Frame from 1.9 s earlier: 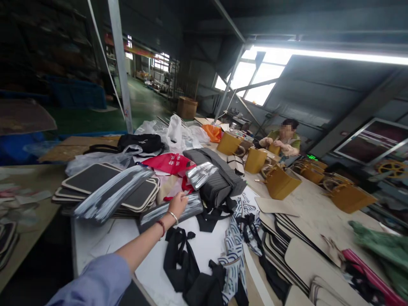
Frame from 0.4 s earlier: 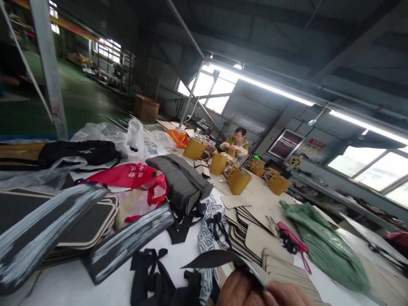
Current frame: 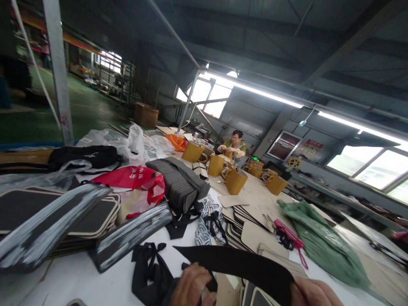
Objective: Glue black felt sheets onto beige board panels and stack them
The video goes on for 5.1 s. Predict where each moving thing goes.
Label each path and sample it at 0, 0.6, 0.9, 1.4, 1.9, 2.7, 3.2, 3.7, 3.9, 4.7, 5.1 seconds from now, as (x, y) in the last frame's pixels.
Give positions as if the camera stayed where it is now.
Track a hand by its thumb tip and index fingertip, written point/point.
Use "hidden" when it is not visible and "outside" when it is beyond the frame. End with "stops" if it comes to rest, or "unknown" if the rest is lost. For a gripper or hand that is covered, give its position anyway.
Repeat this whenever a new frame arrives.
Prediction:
black felt sheet: (236, 263) outside outside outside outside outside outside outside outside outside outside
left hand: (213, 292)/(214, 277) outside outside outside outside outside outside outside outside outside outside

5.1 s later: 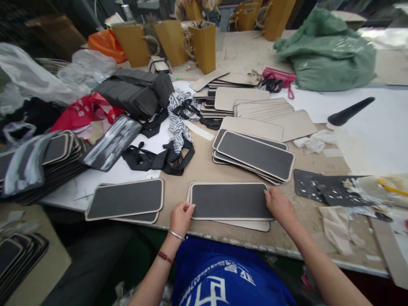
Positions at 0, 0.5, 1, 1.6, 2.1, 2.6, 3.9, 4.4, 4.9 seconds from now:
left hand: (193, 205)/(193, 211) (192, 206)/(191, 211) (191, 206)/(191, 212) (193, 205)/(191, 211) (191, 205)/(190, 211) (192, 203)/(189, 198) (217, 199)/(209, 182) stops
right hand: (265, 192)/(267, 195) (264, 192)/(267, 195) (265, 192)/(266, 195) (265, 192)/(267, 195) (264, 192)/(266, 195) (264, 192)/(266, 195) (266, 193)/(267, 196) (267, 193)/(269, 196) (221, 200)/(225, 182)

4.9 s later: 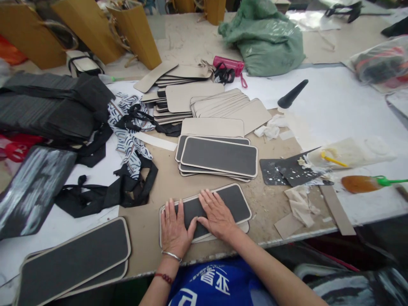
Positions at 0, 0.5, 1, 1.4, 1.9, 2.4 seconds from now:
left hand: (193, 218)/(181, 202) (193, 218)/(181, 201) (205, 227)/(201, 208) (221, 236)/(217, 211) (220, 236)/(213, 210) (206, 225)/(210, 207)
right hand: (197, 219)/(198, 197) (218, 204)/(219, 186) (242, 201)/(243, 194) (240, 203)/(244, 202) (237, 204)/(236, 206) (232, 207)/(224, 201)

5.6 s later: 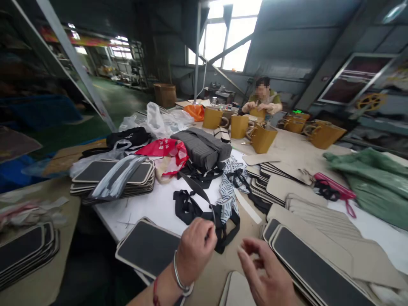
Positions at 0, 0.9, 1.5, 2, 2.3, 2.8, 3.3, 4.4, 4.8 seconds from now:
black felt sheet: (200, 192) outside outside outside outside outside outside outside outside
left hand: (209, 227)/(213, 231) (235, 242)/(232, 233) (243, 300)/(231, 301) (236, 289)/(232, 297) stops
right hand: (238, 254)/(242, 245) outside outside outside outside outside outside outside outside

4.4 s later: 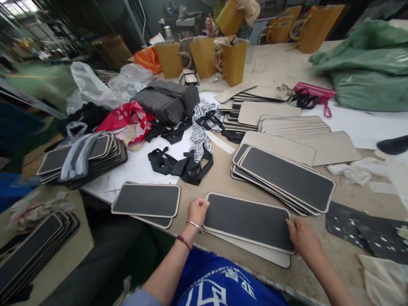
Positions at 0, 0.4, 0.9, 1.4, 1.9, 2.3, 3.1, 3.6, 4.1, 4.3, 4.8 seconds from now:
left hand: (208, 203)/(208, 206) (208, 203)/(208, 206) (208, 204)/(208, 205) (208, 209)/(225, 203) (227, 213)/(224, 198) (228, 214)/(224, 198) (228, 215)/(226, 197) (221, 208)/(219, 192) unknown
right hand: (287, 220)/(292, 228) (287, 220)/(291, 226) (289, 220)/(290, 225) (290, 221)/(289, 224) (290, 222)/(289, 224) (291, 223)/(291, 224) (258, 220)/(268, 203) (278, 222)/(284, 209) (291, 227)/(291, 231) (290, 225)/(290, 236) (295, 229)/(281, 232)

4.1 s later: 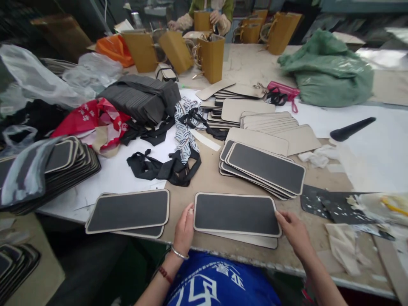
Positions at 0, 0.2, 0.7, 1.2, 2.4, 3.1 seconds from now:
black felt sheet: (237, 214) (236, 215) (234, 216) (230, 215) (230, 195) (221, 221)
beige board panel: (237, 214) (236, 215) (234, 216) (230, 215) (233, 196) (221, 221)
right hand: (275, 212)/(275, 216) (276, 211)/(276, 221) (279, 214)/(269, 218) (278, 224)/(268, 226) (273, 219)/(268, 217) (255, 228)/(247, 226)

